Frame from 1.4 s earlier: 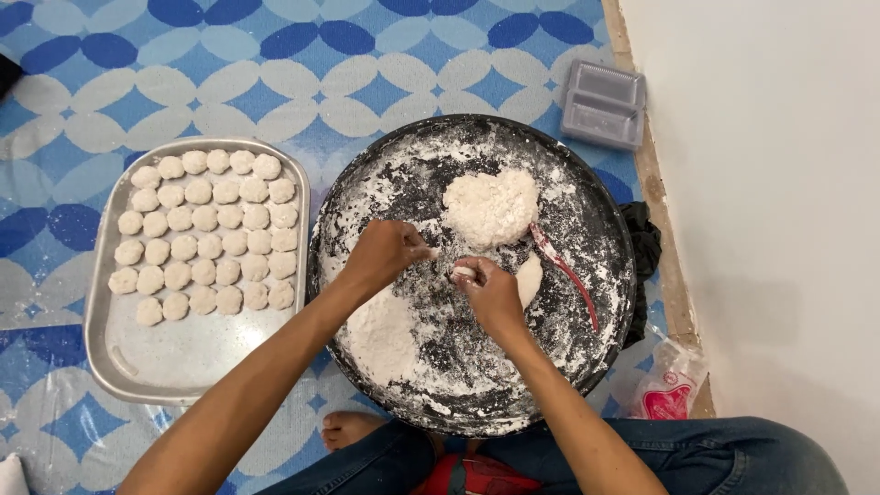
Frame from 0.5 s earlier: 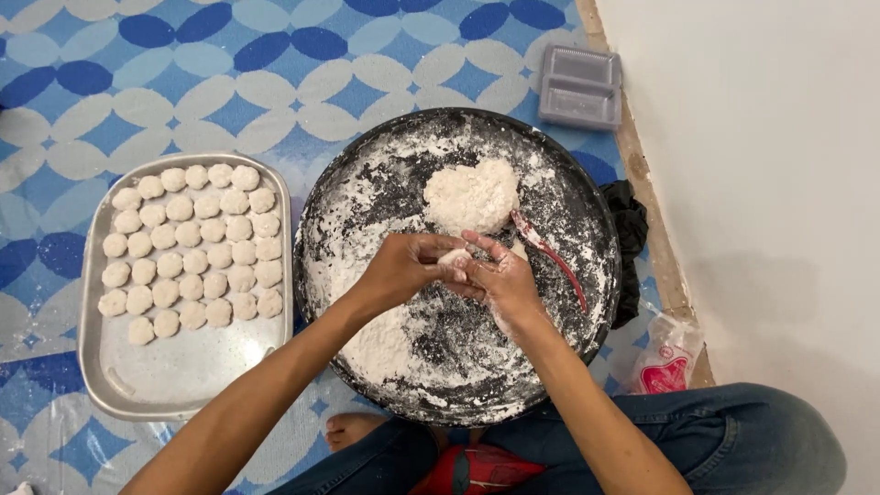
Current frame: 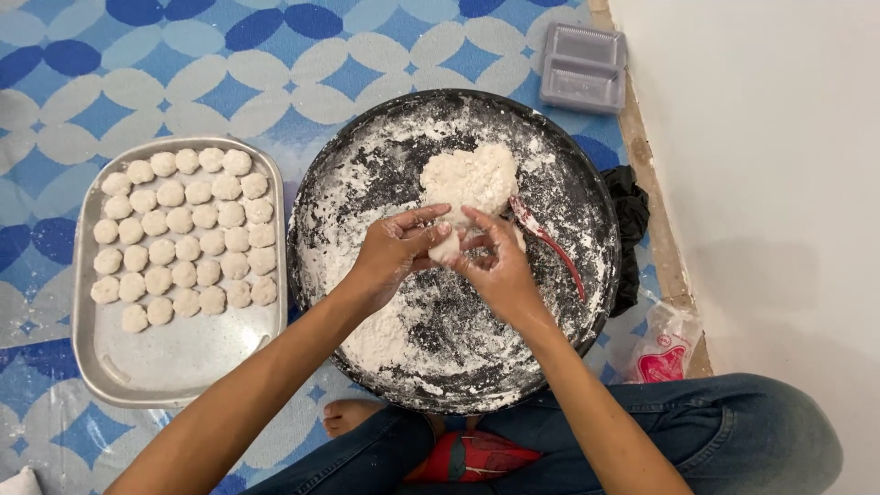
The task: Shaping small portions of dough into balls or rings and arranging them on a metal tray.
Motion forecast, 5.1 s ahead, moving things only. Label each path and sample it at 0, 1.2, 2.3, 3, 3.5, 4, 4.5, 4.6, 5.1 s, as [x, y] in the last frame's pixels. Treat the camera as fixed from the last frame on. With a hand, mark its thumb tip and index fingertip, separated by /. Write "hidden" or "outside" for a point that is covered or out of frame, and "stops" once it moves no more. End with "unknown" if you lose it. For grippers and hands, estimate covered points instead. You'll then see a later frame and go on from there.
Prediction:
left hand: [445, 225]/[445, 208] [449, 249]/[440, 210] [437, 232]/[433, 222] [449, 261]/[432, 218] [441, 233]/[440, 225] [446, 253]/[439, 224] [442, 247]/[422, 212] [443, 242]/[432, 222] [449, 252]/[442, 218]
right hand: [447, 255]/[464, 208] [465, 240]/[460, 228] [470, 239]/[472, 232] [469, 238]/[479, 220] [440, 267]/[453, 227] [464, 244]/[468, 214] [465, 247]/[469, 228] [464, 244]/[467, 228] [465, 246]/[475, 230]

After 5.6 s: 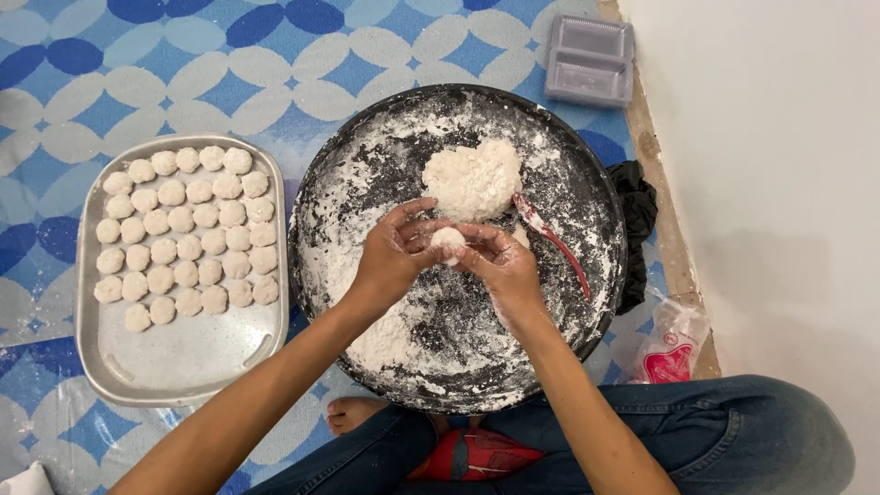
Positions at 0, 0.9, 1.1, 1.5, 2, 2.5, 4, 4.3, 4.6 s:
small round dough piece: [448, 243] [453, 240] [456, 241] [440, 236] [429, 261] [423, 261] [446, 265] stops
left hand: [448, 253]/[429, 200] [446, 256]/[442, 225] [449, 253]/[446, 222] [403, 211]/[401, 204] [434, 288]/[438, 256] [409, 270]/[428, 234] [429, 252]/[437, 250] [447, 268]/[445, 245] [439, 253]/[440, 241]
right hand: [454, 252]/[461, 231] [460, 246]/[473, 226] [465, 244]/[471, 233] [445, 241]/[448, 233] [466, 264]/[450, 243] [458, 267]/[446, 250] [453, 261]/[452, 246] [458, 246]/[455, 235] [458, 246]/[456, 235]

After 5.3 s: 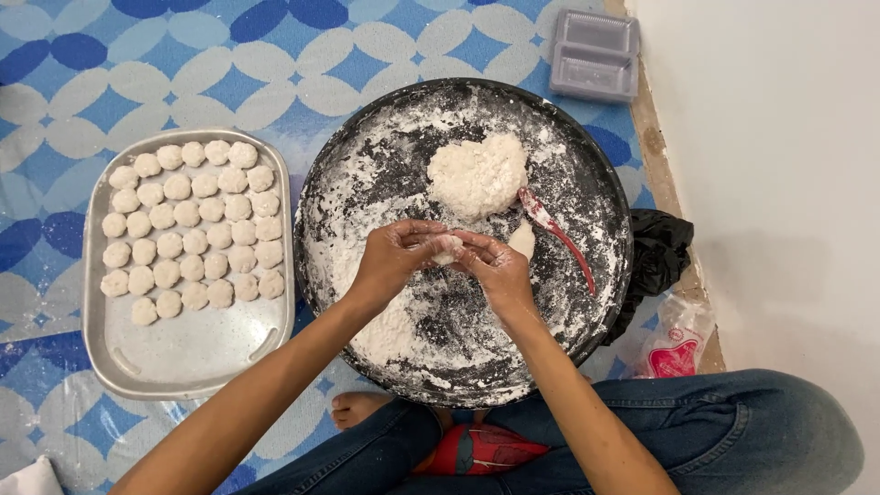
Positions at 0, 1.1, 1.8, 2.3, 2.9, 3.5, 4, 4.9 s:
left hand: [443, 243]/[438, 231] [450, 252]/[450, 234] [439, 243]/[432, 227] [448, 258]/[432, 204] [444, 249]/[432, 216] [443, 251]/[432, 216] [449, 260]/[438, 232] [440, 248]/[437, 229]

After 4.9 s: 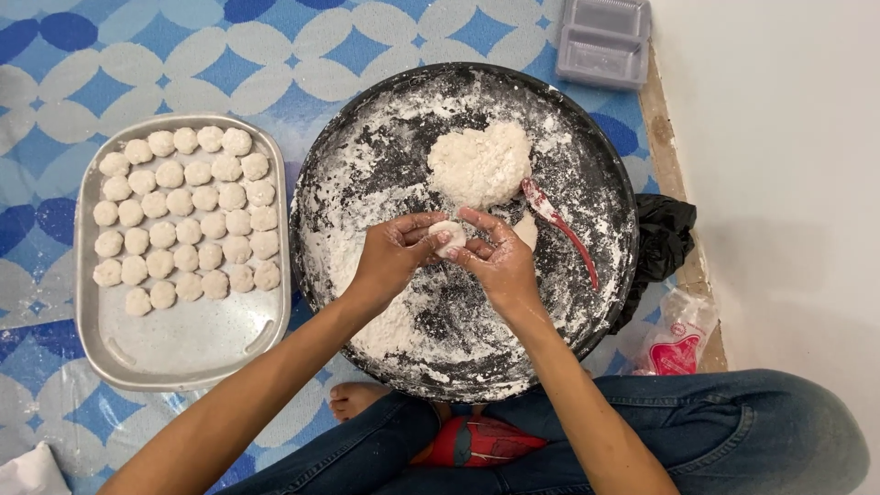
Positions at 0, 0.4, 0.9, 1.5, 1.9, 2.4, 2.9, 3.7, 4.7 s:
small round dough piece: [447, 238] [449, 240] [448, 239] [263, 246] [84, 308] [24, 301] [40, 294] [29, 282] [171, 317]
left hand: [441, 238]/[439, 218] [441, 240]/[441, 219] [446, 240]/[446, 227] [311, 246]/[291, 211] [122, 313]/[88, 298] [100, 309]/[104, 291] [118, 307]/[115, 297] [129, 301]/[133, 287] [479, 251]/[491, 251]
right hand: [450, 255]/[469, 213] [451, 254]/[458, 218] [454, 235]/[457, 208] [333, 241]/[343, 233] [152, 344]/[163, 310] [150, 341]/[151, 304] [169, 308]/[182, 283] [182, 309]/[182, 277] [575, 211]/[499, 185]

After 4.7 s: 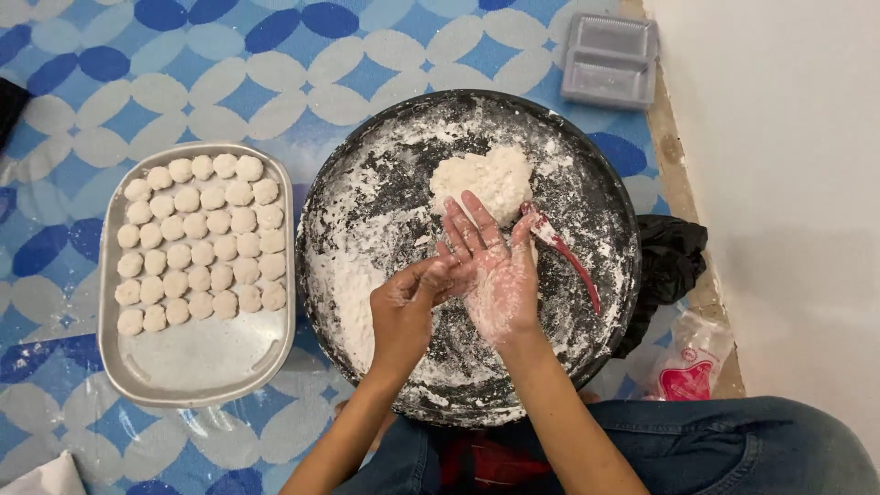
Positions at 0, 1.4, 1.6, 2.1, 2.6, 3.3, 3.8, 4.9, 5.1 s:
elongated dough piece: hidden hidden [518, 257] [490, 278] [484, 280] [482, 278] [481, 277] [506, 240] [502, 239]
small dough lump: hidden hidden hidden hidden hidden hidden hidden [534, 248] [505, 254]
left hand: [446, 259]/[460, 258] [460, 251]/[488, 257] [537, 279]/[508, 235] [483, 271]/[489, 255] [495, 301]/[494, 267] [475, 283]/[483, 261] [487, 288]/[491, 267] [502, 230]/[508, 201] [516, 267]/[523, 235]
right hand: [540, 217]/[469, 194] [509, 236]/[521, 182] [548, 240]/[544, 219] [508, 275]/[518, 232] [497, 288]/[499, 262] [489, 310]/[489, 254] [499, 288]/[506, 270] [562, 270]/[565, 207] [541, 279]/[539, 210]

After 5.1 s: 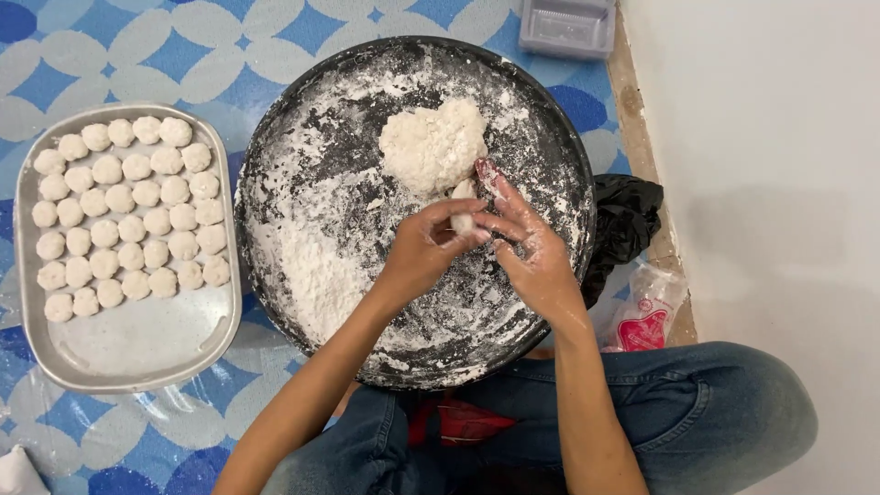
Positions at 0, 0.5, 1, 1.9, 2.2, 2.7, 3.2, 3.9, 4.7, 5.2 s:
small dough lump: [465, 226] [428, 210] [406, 247] [413, 250] [415, 251] [412, 262] [423, 245] [438, 221] [387, 221] hidden
left hand: [476, 239]/[483, 206] [435, 206]/[433, 175] [417, 255]/[426, 204] [361, 224]/[379, 193] [357, 215]/[369, 184] [346, 214]/[368, 179] [345, 218]/[369, 179] [378, 215]/[392, 215] [359, 205]/[373, 186] [352, 204]/[370, 186]
right hand: [499, 250]/[498, 179] [454, 271]/[470, 184] [455, 279]/[444, 210] [393, 256]/[393, 213] [396, 301]/[412, 258] [415, 284]/[416, 257] [408, 272]/[408, 238] [427, 270]/[420, 241] [424, 246]/[384, 205] [389, 246]/[361, 189]

